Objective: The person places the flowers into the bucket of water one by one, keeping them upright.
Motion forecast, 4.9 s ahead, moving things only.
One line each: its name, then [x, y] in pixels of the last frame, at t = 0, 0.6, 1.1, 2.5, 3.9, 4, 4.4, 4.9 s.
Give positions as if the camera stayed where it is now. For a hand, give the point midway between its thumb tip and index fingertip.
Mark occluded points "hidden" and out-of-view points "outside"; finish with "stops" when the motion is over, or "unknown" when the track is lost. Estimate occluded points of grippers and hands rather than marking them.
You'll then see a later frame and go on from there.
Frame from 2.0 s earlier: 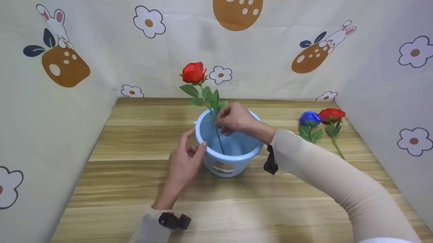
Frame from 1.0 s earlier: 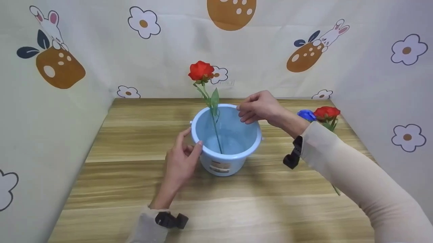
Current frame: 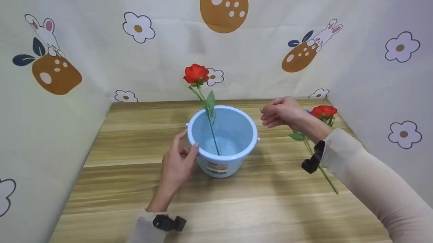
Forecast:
right hand: [258, 114] [274, 119] [283, 122] [304, 136] [307, 144] stops

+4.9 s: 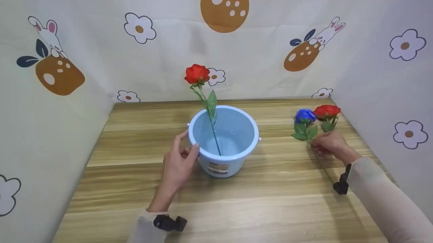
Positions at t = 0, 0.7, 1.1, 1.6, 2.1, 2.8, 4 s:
blue rose with green stem: [312, 146] [310, 146] [310, 146] [310, 148] [308, 149] [304, 148] [299, 144]
right hand: [308, 147] [307, 148] [306, 149] [307, 148] [303, 147] [301, 145] [296, 141]

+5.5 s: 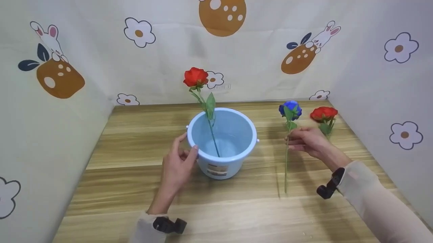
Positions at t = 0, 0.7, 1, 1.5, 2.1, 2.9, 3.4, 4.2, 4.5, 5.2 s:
blue rose with green stem: [288, 140] [283, 138] [282, 138] [281, 138] [280, 137] [277, 136] [276, 134] [274, 134] stops
right hand: [287, 137] [283, 134] [282, 134] [281, 133] [280, 132] [277, 132] [276, 131] [275, 131] [274, 130] [273, 127]

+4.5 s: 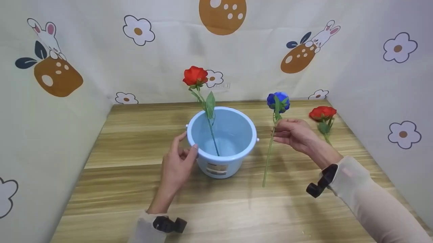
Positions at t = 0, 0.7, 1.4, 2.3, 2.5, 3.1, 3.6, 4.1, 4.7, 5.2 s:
blue rose with green stem: [273, 132] [272, 130] [268, 126] [265, 121] [265, 119] [265, 117] [265, 116] [265, 114] [263, 109] [258, 105]
right hand: [274, 129] [273, 127] [269, 122] [266, 115] [266, 114] [267, 113] [267, 111] [268, 109] [264, 109] [255, 111]

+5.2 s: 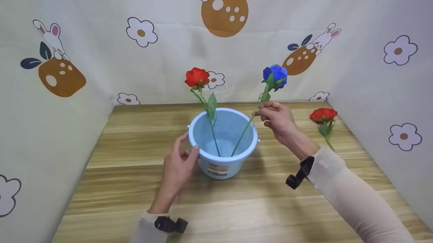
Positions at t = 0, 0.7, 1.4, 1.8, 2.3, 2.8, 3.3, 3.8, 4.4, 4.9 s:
blue rose with green stem: [259, 107] [246, 107] [236, 109] [233, 110] [228, 113] [224, 114] [218, 115] stops
right hand: [256, 112] [242, 116] [233, 119] [232, 119] [227, 123] [224, 124] [225, 123] [233, 116] [254, 113] [267, 117]

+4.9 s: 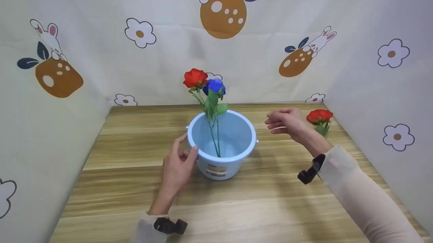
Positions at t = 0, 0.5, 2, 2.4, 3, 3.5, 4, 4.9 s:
red rose with green stem: [322, 133] [322, 133] [322, 133] [322, 133] [322, 133] [322, 133] [335, 140] [337, 144]
right hand: [265, 118] [283, 121] [312, 127] [319, 130] [326, 142] [325, 152] [325, 154] [313, 150]

